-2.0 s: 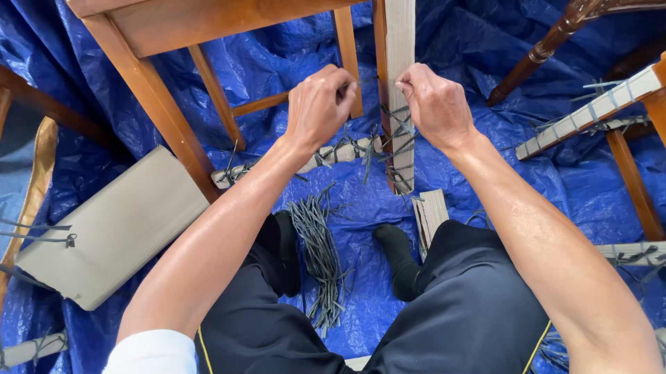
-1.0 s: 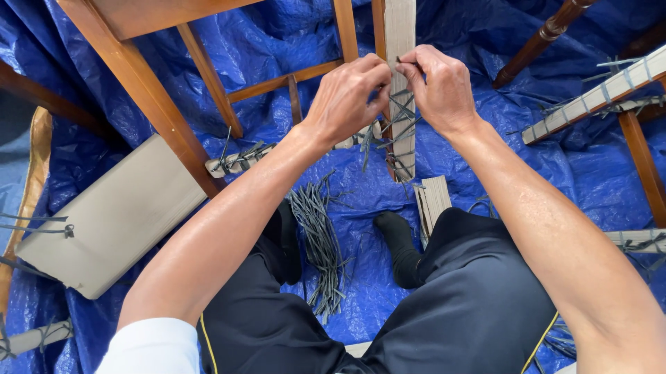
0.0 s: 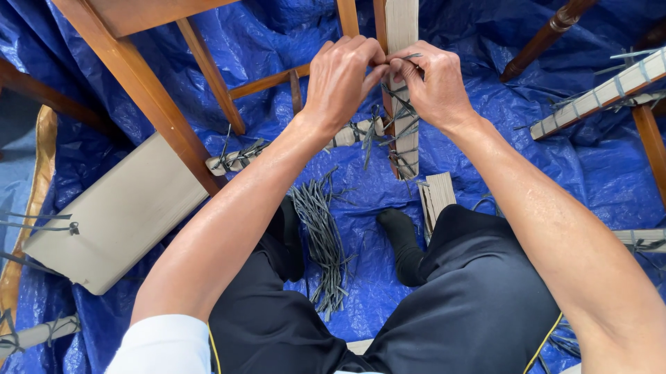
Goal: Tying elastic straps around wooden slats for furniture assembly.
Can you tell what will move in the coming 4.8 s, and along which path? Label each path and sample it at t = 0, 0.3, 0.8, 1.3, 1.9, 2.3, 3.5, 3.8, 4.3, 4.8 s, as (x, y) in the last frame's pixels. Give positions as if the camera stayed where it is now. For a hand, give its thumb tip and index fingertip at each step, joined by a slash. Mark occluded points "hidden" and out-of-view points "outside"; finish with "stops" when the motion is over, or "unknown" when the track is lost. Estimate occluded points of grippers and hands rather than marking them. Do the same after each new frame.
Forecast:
gray elastic strap: (398, 59) (396, 57) (390, 64) (390, 71) (393, 74) (398, 70) (399, 67) (398, 67) (398, 61) (392, 63)
left hand: (387, 69)/(376, 59) (386, 64)/(378, 61) (378, 77)/(370, 73) (374, 92)/(369, 87) (386, 75)/(381, 69) (394, 63)/(390, 82) (376, 63)/(374, 66) (376, 57)/(372, 59) (395, 60)/(389, 57) (385, 63)/(382, 52)
right hand: (395, 60)/(390, 59) (398, 55)/(402, 53) (396, 64)/(401, 63) (392, 69)/(403, 70) (400, 78)/(407, 75) (400, 78)/(401, 75) (410, 77)/(416, 79) (412, 67)/(418, 72) (410, 47)/(411, 54) (395, 65)/(404, 63)

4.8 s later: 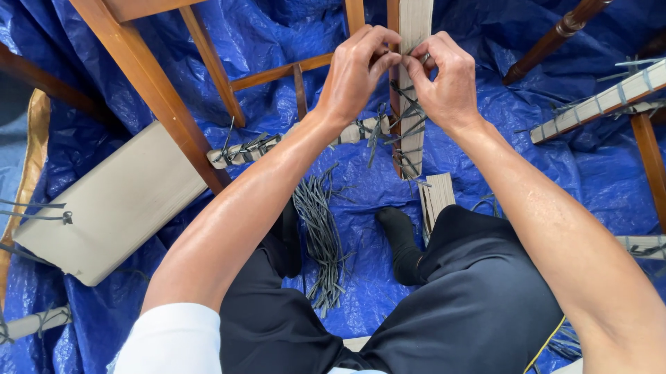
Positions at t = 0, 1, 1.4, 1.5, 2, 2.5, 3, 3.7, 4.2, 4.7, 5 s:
left hand: (396, 56)/(393, 45) (391, 76)/(381, 72) (396, 63)/(385, 64) (396, 61)/(387, 60) (393, 67)/(391, 53) (394, 76)/(388, 72) (396, 61)/(401, 53) (407, 63)/(406, 55) (403, 62)/(401, 55) (405, 60)/(408, 51) (404, 60)/(407, 53)
right hand: (405, 59)/(415, 57) (402, 54)/(405, 55) (402, 59)/(401, 55) (401, 64)/(398, 57) (403, 58)/(401, 61) (410, 56)/(407, 56) (408, 61)/(407, 62) (419, 62)/(419, 54) (413, 59)/(423, 59) (417, 63)/(423, 58) (418, 63)/(424, 60)

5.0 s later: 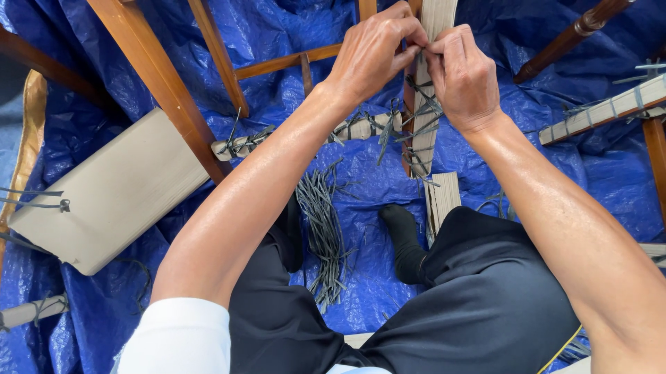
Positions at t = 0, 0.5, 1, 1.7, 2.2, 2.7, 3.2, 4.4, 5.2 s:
gray elastic strap: (425, 49) (425, 50) (424, 54) (429, 30) stops
gray elastic strap: hidden hidden hidden hidden hidden (345, 198) (406, 101) outside outside
left hand: (414, 50)/(418, 42) (418, 48)/(417, 38) (414, 43)/(414, 35) (350, 180)/(346, 179) (344, 219)/(342, 220) (343, 208)/(344, 204) (401, 97)/(394, 96) outside (425, 19)/(409, 24)
right hand: (429, 53)/(436, 49) (433, 52)/(438, 53) (437, 63)/(439, 61) (455, 71)/(459, 62) (427, 81)/(431, 83) (422, 92)/(428, 93) (426, 77)/(413, 99) outside (441, 1)/outside

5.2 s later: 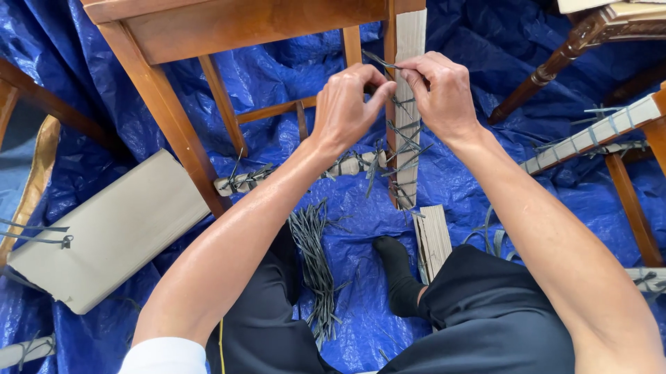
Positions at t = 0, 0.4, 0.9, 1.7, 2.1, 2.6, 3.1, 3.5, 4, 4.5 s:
gray elastic strap: (389, 65) (394, 74) (389, 83) (385, 71) (391, 68) (395, 56) (391, 54) (391, 54) (401, 61) (398, 66)
left hand: (393, 85)/(380, 88) (394, 62)/(385, 70) (380, 79)/(377, 73) (373, 64)/(372, 76) (366, 58)/(363, 67) (396, 67)/(391, 61) (383, 60)/(382, 51) (382, 68)/(386, 56) (395, 57)/(391, 33) (382, 67)/(378, 66)
right hand: (405, 71)/(401, 66) (391, 81)/(388, 77) (394, 82)/(390, 75) (400, 80)/(405, 78) (412, 77)/(417, 79) (401, 53)/(407, 56) (393, 62)/(397, 60) (396, 55)/(398, 56) (396, 64)/(397, 61) (401, 61)/(406, 65)

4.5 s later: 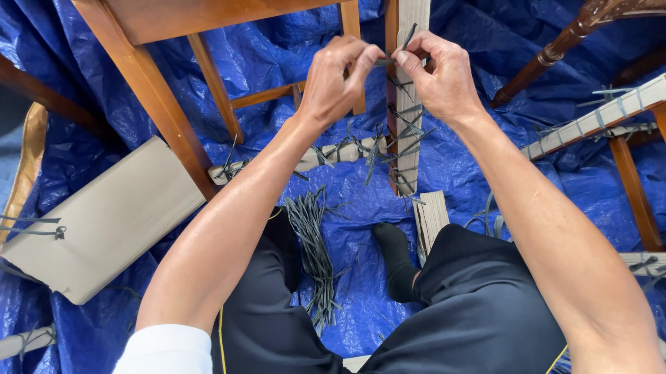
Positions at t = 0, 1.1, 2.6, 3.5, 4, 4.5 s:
gray elastic strap: (395, 57) (390, 66) (383, 69) (398, 77) stops
left hand: (379, 59)/(375, 58) (386, 64)/(380, 59) (372, 56)/(368, 51) (336, 95)/(337, 83) (325, 207)/(326, 208) (306, 230)/(306, 229)
right hand: (398, 52)/(404, 56) (398, 64)/(401, 55) (395, 80)/(400, 75) (406, 82)/(416, 60) (321, 167)/(328, 153) (343, 199)/(354, 183)

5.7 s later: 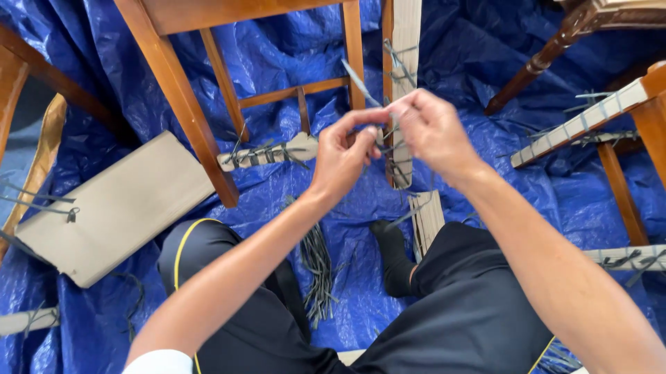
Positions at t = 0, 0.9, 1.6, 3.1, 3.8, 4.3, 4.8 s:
gray elastic strap: (379, 107) (435, 45) (422, 30) (398, 41) (397, 39) (403, 32) (407, 29)
left hand: (372, 128)/(382, 113) (388, 43)/(393, 41) (356, 53)/(359, 54) (392, 39)/(398, 29) (385, 34)/(386, 41) (378, 29)/(376, 29) (372, 30)/(373, 27)
right hand: (394, 107)/(388, 116) (418, 40)/(408, 33) (444, 31)/(435, 28) (405, 43)/(403, 34) (403, 42)/(407, 36) (421, 37)/(427, 39) (426, 24)/(429, 28)

